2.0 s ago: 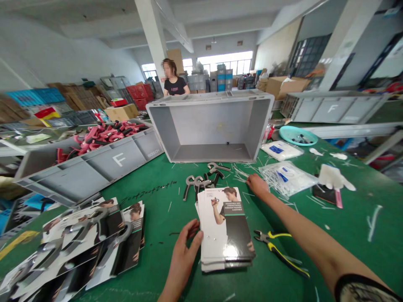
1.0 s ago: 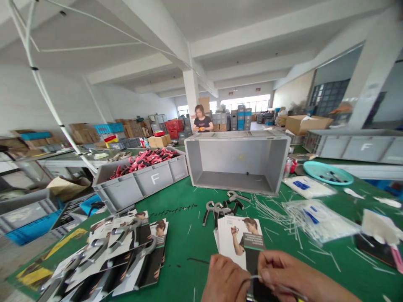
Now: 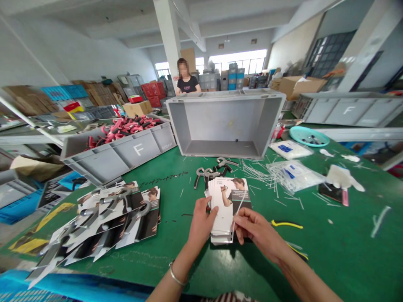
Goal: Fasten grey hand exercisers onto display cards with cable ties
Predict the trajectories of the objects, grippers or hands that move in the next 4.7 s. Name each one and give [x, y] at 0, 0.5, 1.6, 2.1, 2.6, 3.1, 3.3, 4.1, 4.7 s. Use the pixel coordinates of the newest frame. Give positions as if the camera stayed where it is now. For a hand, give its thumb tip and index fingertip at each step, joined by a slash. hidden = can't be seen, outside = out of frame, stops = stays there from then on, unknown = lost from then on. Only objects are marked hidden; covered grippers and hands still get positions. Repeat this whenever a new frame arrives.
printed display card: [230, 206] [221, 202] hidden [201, 217] [202, 218] stops
white cable tie: [239, 211] [234, 207] [206, 202] [203, 207] [201, 207] [201, 209] [202, 211] [208, 214] [209, 211]
right hand: [235, 216]/[237, 224] [228, 214]/[229, 220] [202, 207]/[203, 208] [203, 208]/[204, 210] [203, 209]/[203, 210] [203, 210]/[201, 211] [201, 215]/[201, 214] [212, 214]/[208, 218] [222, 212]/[218, 209]

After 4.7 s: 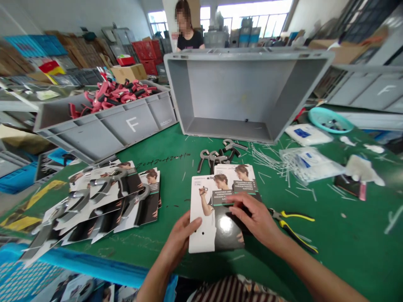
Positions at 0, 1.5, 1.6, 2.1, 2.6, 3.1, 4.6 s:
printed display card: [215, 213] [253, 240] [248, 237] [228, 216] [230, 215] [229, 216] [235, 196]
white cable tie: hidden [280, 159] [252, 175] [220, 186] [213, 188] [210, 190] [223, 214]
left hand: [204, 222]/[206, 214] [216, 200]/[216, 197] [214, 199]/[214, 197] [201, 192]/[204, 192] [208, 207]/[209, 203] [209, 205]/[211, 202] [216, 214]/[214, 203]
right hand: [237, 206]/[232, 202] [264, 170]/[260, 173] [244, 180]/[244, 184] [217, 189]/[217, 191] [214, 190]/[214, 193] [213, 193]/[212, 194] [241, 144]/[242, 142]

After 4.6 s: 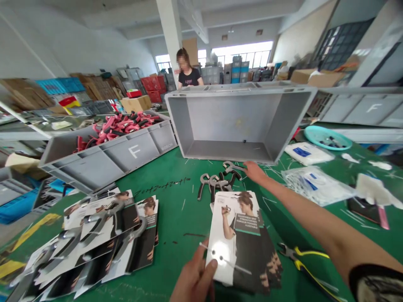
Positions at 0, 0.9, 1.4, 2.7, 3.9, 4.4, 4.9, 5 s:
printed display card: [238, 237] [250, 261] stops
grey hand exerciser: [233, 169] [242, 229] [243, 237] [241, 238] [243, 245] [245, 245] [247, 247] [247, 242]
left hand: [218, 259]/[215, 242] [223, 229]/[226, 218] [245, 217]/[247, 217] [240, 228]/[246, 231] [245, 233]/[245, 236] [245, 235]/[244, 236] [243, 234]/[243, 236] [241, 231]/[242, 233]
right hand: [241, 168]/[241, 166] [254, 233]/[255, 229] [247, 244]/[246, 247] [242, 235]/[243, 241] [246, 235]/[245, 241] unknown

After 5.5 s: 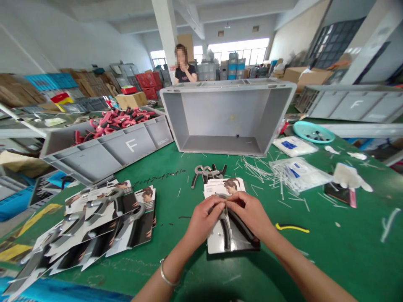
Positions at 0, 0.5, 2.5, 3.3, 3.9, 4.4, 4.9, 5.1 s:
printed display card: [232, 222] [232, 222] [233, 228] [220, 223] [222, 223] stops
grey hand exerciser: [229, 216] [228, 216] [227, 213] [217, 208] [217, 210] [217, 211] [219, 211] [220, 212]
right hand: [227, 201]/[226, 202] [228, 209]/[228, 211] [235, 217]/[233, 216] [228, 234]/[226, 239] unknown

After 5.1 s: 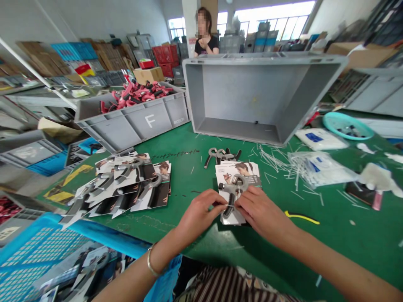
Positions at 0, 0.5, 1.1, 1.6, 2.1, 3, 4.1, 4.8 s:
printed display card: [241, 200] [241, 200] [241, 200] [241, 200] [234, 198] [240, 193] [242, 185] [219, 171]
grey hand exerciser: [236, 189] [235, 188] [235, 187] [235, 187] [231, 191] [236, 188] [241, 185] [219, 170]
yellow-handled cutting pliers: [293, 220] [293, 220] [293, 220] [293, 220] [293, 220] [269, 209] [261, 250] [244, 214]
white cable tie: [229, 206] [228, 205] [228, 204] [224, 208] [213, 198] [227, 194] hidden hidden
left hand: [226, 206]/[227, 205] [224, 205]/[227, 205] [225, 204]/[231, 202] [228, 215]/[224, 200] [212, 204]/[212, 200] [229, 197]/[228, 190] [234, 198]/[229, 193] [219, 190]/[214, 185]
right hand: [236, 206]/[237, 211] [235, 205]/[235, 210] [230, 207]/[233, 208] [230, 206]/[231, 208] [261, 212]/[257, 204] [275, 219]/[268, 196] [265, 250]/[255, 243] [243, 221]/[242, 208]

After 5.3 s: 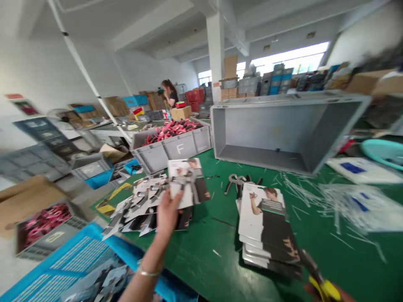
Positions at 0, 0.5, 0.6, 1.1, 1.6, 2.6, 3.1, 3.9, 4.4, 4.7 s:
printed display card: [198, 192] [166, 187] stops
printed display card: [266, 218] [266, 218] [266, 218] [268, 218] [263, 227] hidden hidden [237, 220] stops
grey hand exerciser: [200, 191] [167, 185] stops
yellow-handled cutting pliers: [301, 262] [333, 272] stops
white cable tie: hidden hidden hidden [314, 179] [324, 228] [245, 210] [242, 209] [238, 208] [241, 210] [242, 209]

